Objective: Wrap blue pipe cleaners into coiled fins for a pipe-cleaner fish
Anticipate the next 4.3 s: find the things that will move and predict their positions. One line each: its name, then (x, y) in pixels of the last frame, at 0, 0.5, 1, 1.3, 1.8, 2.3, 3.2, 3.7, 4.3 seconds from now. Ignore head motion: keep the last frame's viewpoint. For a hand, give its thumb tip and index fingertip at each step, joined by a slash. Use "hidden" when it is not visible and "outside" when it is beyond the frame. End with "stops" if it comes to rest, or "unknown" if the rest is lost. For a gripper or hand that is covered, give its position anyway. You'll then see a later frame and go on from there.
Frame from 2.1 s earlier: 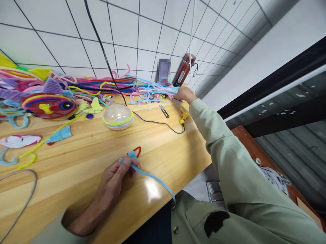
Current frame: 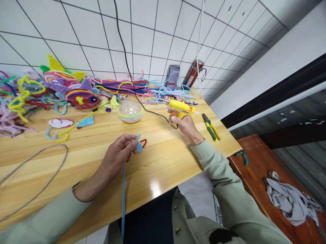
yellow hot glue gun: (180, 107) (152, 126) (144, 128) (142, 131) (141, 132) (145, 131) (149, 131) (151, 130) (153, 130)
long blue pipe cleaner: (124, 183) (120, 179) (118, 178) (117, 181) stops
left hand: (143, 140)/(139, 141) (135, 138)/(132, 142) (134, 137)/(132, 142) (135, 138)/(135, 143) stops
right hand: (171, 117)/(170, 113) (158, 137)/(157, 134) (159, 137)/(158, 137) (159, 138)/(162, 139) (158, 138)/(163, 141) (159, 138)/(164, 141) stops

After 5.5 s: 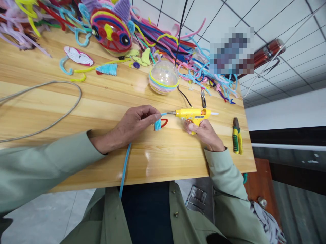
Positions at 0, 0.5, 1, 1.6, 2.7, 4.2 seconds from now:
yellow hot glue gun: (194, 114) (197, 114) (226, 109) (219, 104) (220, 109) (220, 109)
long blue pipe cleaner: (127, 154) (128, 153) (136, 149) (150, 159) (183, 116) (208, 131)
red loop fin with blue coils: (160, 124) (160, 124) (160, 124) (160, 124) (161, 121) (161, 112)
left hand: (162, 115)/(158, 120) (160, 114)/(157, 118) (156, 112)/(152, 114) (161, 114)/(153, 115) (156, 124)/(155, 121) (158, 114)/(149, 112)
right hand: (188, 124)/(190, 130) (192, 124)/(190, 127) (231, 101)/(228, 109) (217, 111)/(220, 110) (182, 118)/(182, 118) (177, 116)/(173, 117)

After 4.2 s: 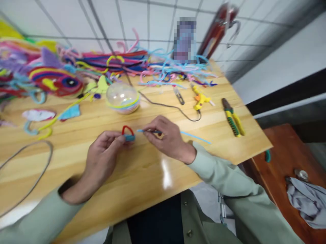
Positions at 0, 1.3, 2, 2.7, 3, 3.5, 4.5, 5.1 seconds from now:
long blue pipe cleaner: (183, 134) (152, 138) (152, 138) (153, 139) (152, 139) (154, 139) (172, 142) (171, 141)
red loop fin with blue coils: (128, 134) (130, 137) (131, 137) (131, 138) (131, 138) (132, 137) (134, 139) (135, 140)
left hand: (126, 137)/(120, 138) (129, 137)/(126, 142) (129, 137)/(126, 142) (129, 136)/(126, 142) (129, 137)/(126, 142) (129, 137)/(126, 142) (130, 139)/(128, 144) (130, 141)/(129, 144)
right hand: (144, 132)/(142, 134) (139, 136)/(136, 139) (139, 136)/(136, 139) (139, 137)/(137, 141) (140, 137)/(136, 140) (141, 138)/(139, 135) (136, 141)/(142, 141) (138, 141)/(144, 141)

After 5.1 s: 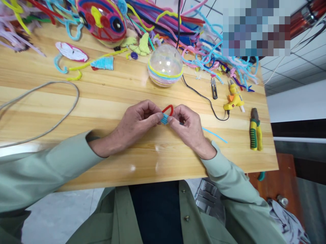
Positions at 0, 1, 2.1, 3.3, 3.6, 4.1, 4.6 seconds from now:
left hand: (166, 115)/(160, 117) (173, 118)/(161, 117) (172, 118)/(160, 118) (171, 116)/(159, 116) (168, 116)/(158, 116) (169, 116)/(159, 114) (164, 114)/(157, 115)

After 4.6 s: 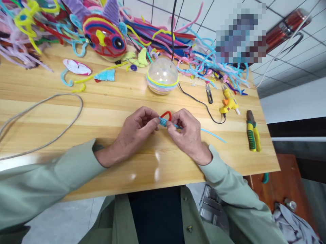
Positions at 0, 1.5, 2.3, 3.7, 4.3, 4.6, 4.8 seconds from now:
left hand: (163, 119)/(156, 121) (158, 115)/(152, 114) (168, 125)/(158, 129) (171, 131)/(160, 135) (149, 109)/(151, 112) (147, 109)/(151, 110) (149, 111)/(152, 112)
right hand: (170, 122)/(172, 126) (168, 120)/(166, 119) (161, 133)/(164, 131) (160, 140)/(169, 137) (177, 115)/(175, 114) (173, 120)/(168, 116) (171, 119)/(167, 118)

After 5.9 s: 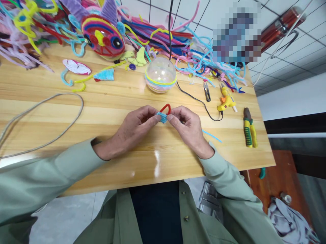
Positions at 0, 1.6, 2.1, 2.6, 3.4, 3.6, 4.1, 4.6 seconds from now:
long blue pipe cleaner: (204, 132) hidden hidden hidden (207, 129) (206, 129) (203, 129) (199, 128)
red loop fin with blue coils: (164, 114) (162, 118) (161, 117) (161, 117) (171, 110) (170, 112) (165, 114) (161, 115)
left hand: (165, 116)/(159, 121) (169, 125)/(161, 121) (169, 129)/(163, 113) (166, 123)/(159, 111) (166, 117)/(160, 115) (163, 112)/(157, 118) (170, 122)/(160, 117) (169, 122)/(162, 118)

